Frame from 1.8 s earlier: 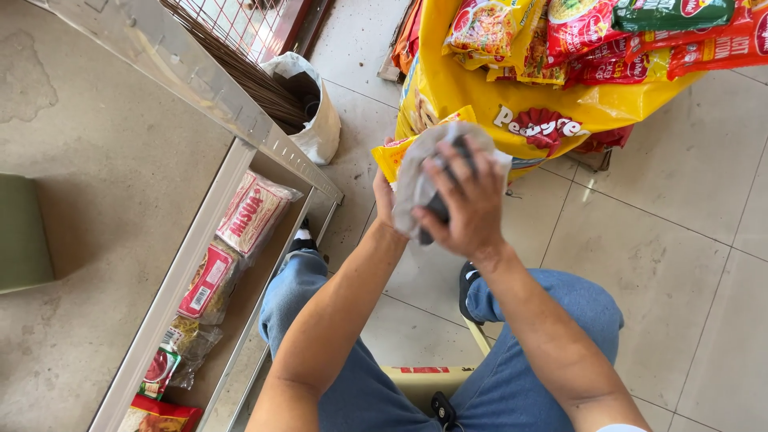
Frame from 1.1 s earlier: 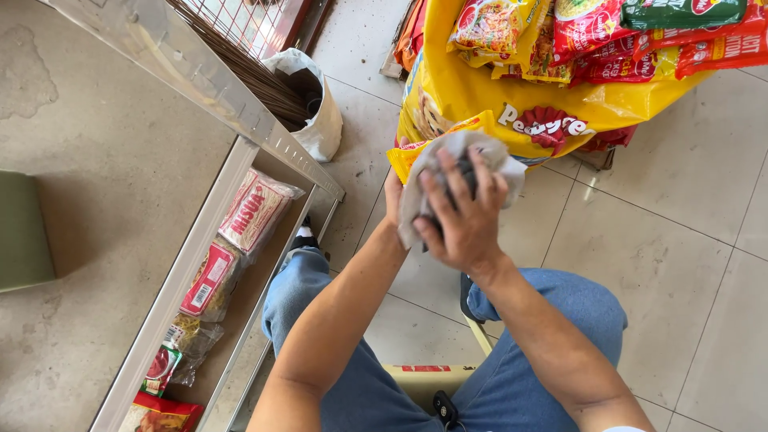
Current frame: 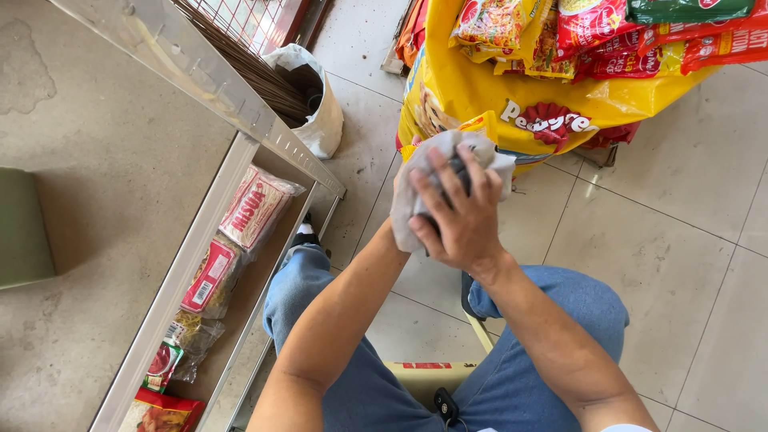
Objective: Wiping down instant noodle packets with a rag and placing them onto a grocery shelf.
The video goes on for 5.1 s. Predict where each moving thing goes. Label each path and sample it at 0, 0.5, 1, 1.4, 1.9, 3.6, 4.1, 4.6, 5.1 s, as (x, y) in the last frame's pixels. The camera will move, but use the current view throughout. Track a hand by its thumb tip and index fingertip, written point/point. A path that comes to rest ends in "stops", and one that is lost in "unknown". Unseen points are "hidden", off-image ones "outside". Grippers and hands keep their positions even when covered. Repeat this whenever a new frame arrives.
gray and white rag: (446, 184) (453, 179) (486, 182) (499, 215) (517, 212) hidden hidden (460, 197) (406, 216)
yellow Lucky Me noodle packet: (456, 139) (423, 155) (464, 182) (444, 178) (455, 188) hidden outside outside hidden
left hand: (405, 140)/(448, 141) (403, 137)/(442, 140) (468, 169)/(449, 126) (451, 161)/(415, 146) (435, 191)/(432, 177) unknown
right hand: (415, 212)/(416, 163) (426, 200)/(428, 154) (497, 167)/(471, 155) (482, 159)/(480, 145) (490, 169)/(493, 161) unknown

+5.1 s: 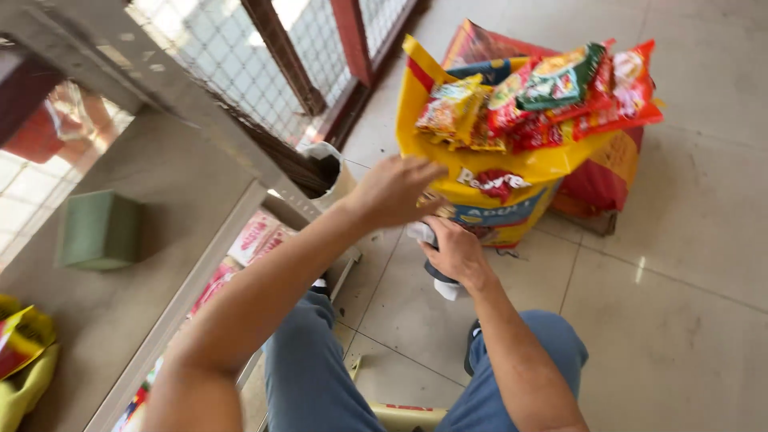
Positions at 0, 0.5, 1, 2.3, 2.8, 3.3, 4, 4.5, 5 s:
gray and white rag: (436, 259) (444, 271) (496, 276) (516, 257) (482, 244) (487, 244) (490, 241) (481, 243) (485, 245)
yellow Quickchow pancit canton packet: (454, 108) (466, 118) (517, 202) (490, 242) (477, 220) (460, 229) (466, 239) (468, 218) (468, 224)
left hand: (439, 200)/(443, 171) (451, 139)/(451, 126) (508, 235)/(501, 231) (487, 223)/(499, 241) (442, 209)/(493, 227) (456, 216)/(485, 226) (456, 218)/(486, 230) (455, 213)/(488, 222) (455, 209)/(490, 221)
right hand: (424, 246)/(426, 225) (433, 253)/(432, 226) (510, 202)/(492, 210) (529, 233)/(514, 247) (458, 280)/(470, 234) (458, 276)/(479, 227) (462, 269)/(491, 221) (451, 275)/(477, 226) (453, 276)/(485, 226)

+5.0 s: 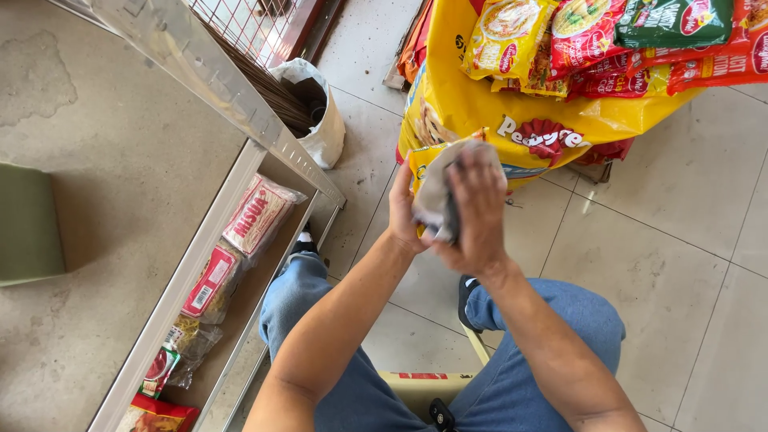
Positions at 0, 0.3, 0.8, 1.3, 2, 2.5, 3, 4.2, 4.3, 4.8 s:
gray and white rag: (450, 192) (460, 183) (466, 180) (462, 182) (454, 187) (458, 184) (454, 187) (455, 182) (469, 178) (465, 178)
yellow Quickchow pancit canton packet: (425, 170) (429, 186) (431, 183) (429, 184) (431, 189) (429, 189) (423, 184) (417, 185) (432, 189) (431, 189)
left hand: (405, 149)/(449, 153) (400, 151)/(447, 156) (388, 147)/(446, 150) (387, 148)/(453, 150) (411, 154)/(456, 161) (403, 151)/(456, 156) (404, 156)/(452, 159) (387, 148)/(443, 148) stops
right hand: (420, 238)/(447, 168) (430, 221)/(460, 157) (437, 214)/(464, 153) (436, 216)/(459, 157) (441, 209)/(460, 152) (435, 220)/(460, 157) (421, 226)/(447, 165) (427, 226)/(434, 168) (445, 209)/(454, 152) (444, 201)/(455, 150)

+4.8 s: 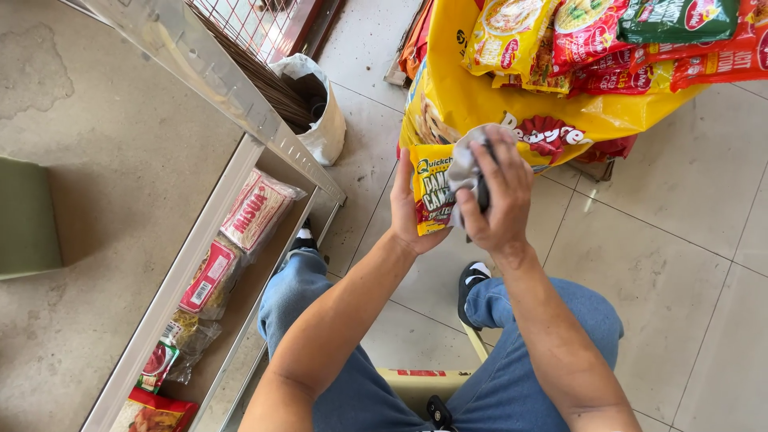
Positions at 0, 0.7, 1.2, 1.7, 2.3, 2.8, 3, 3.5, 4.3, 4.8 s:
gray and white rag: (473, 175) (447, 190) (440, 198) (440, 195) (446, 191) (450, 195) (427, 216) (420, 216) (450, 203) (454, 201)
yellow Quickchow pancit canton packet: (437, 186) (430, 155) (446, 157) (434, 154) (414, 171) (415, 185) (411, 169) (386, 196) (409, 201) (422, 201)
left hand: (392, 147)/(456, 151) (404, 145)/(461, 150) (409, 144)/(460, 152) (406, 146)/(457, 152) (381, 144)/(439, 146) (373, 154)/(436, 154) (378, 163)/(432, 161) (358, 171)/(412, 173) (379, 170)/(437, 168) (391, 163)/(449, 170)
right hand: (451, 199)/(462, 146) (404, 234)/(417, 176) (402, 237)/(415, 182) (404, 238)/(419, 177) (412, 247)/(433, 174) (420, 234)/(448, 166) (396, 258)/(412, 191) (398, 238)/(410, 180) (413, 236)/(440, 169) (427, 233)/(457, 165)

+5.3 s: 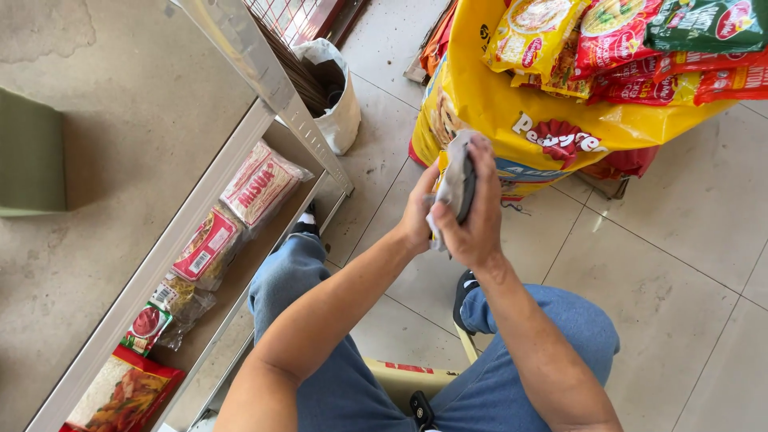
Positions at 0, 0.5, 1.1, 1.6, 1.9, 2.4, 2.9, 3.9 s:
gray and white rag: (457, 187) (476, 182) (558, 175) (479, 187) (465, 188) (468, 175) (474, 174) (493, 176)
yellow Quickchow pancit canton packet: (440, 180) (450, 177) (478, 167) (433, 188) (424, 176) (425, 188) (430, 192) (449, 201)
left hand: (436, 153)/(470, 168) (435, 154)/(462, 168) (456, 157)/(450, 151) (417, 145)/(453, 159) (418, 145)/(457, 162) (421, 137)/(457, 156) (412, 141)/(457, 156) (432, 160)/(479, 170)
right hand: (438, 202)/(471, 142) (483, 156)/(492, 139) (601, 145)/(569, 127) (463, 180)/(489, 144) (432, 227)/(458, 165) (440, 207)/(460, 150) (447, 195)/(476, 136) (473, 188)/(502, 131)

